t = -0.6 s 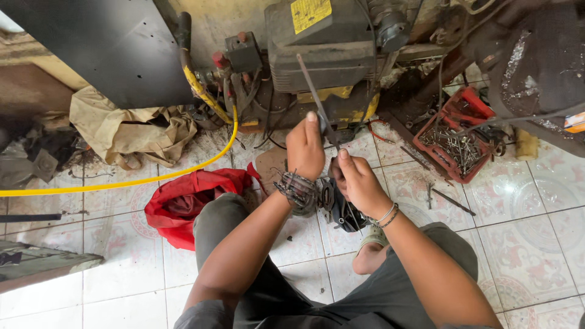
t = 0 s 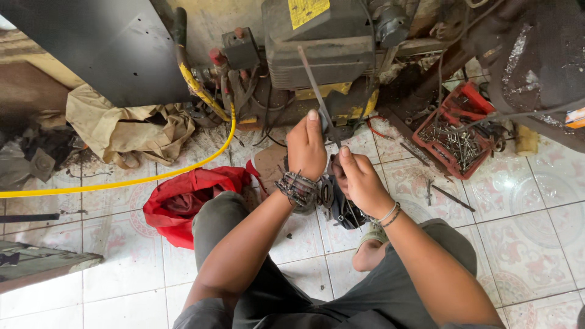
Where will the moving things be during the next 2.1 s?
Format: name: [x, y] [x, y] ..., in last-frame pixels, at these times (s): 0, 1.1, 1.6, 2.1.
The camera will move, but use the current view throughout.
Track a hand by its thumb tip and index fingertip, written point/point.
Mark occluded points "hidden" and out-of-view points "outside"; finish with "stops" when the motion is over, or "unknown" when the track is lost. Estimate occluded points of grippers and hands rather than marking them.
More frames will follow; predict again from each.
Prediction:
thin hacksaw blade: [323, 103] [324, 106] [335, 103] [386, 93]
curved dark metal brake shoe: [324, 124] [325, 124] [340, 128] [332, 108]
left hand: [307, 114]/[322, 133] [309, 116]/[324, 135] [324, 119]/[336, 144] [306, 108]/[331, 128]
right hand: [345, 147]/[336, 176] [345, 146]/[338, 176] [354, 135]/[343, 166] [393, 128]/[369, 155]

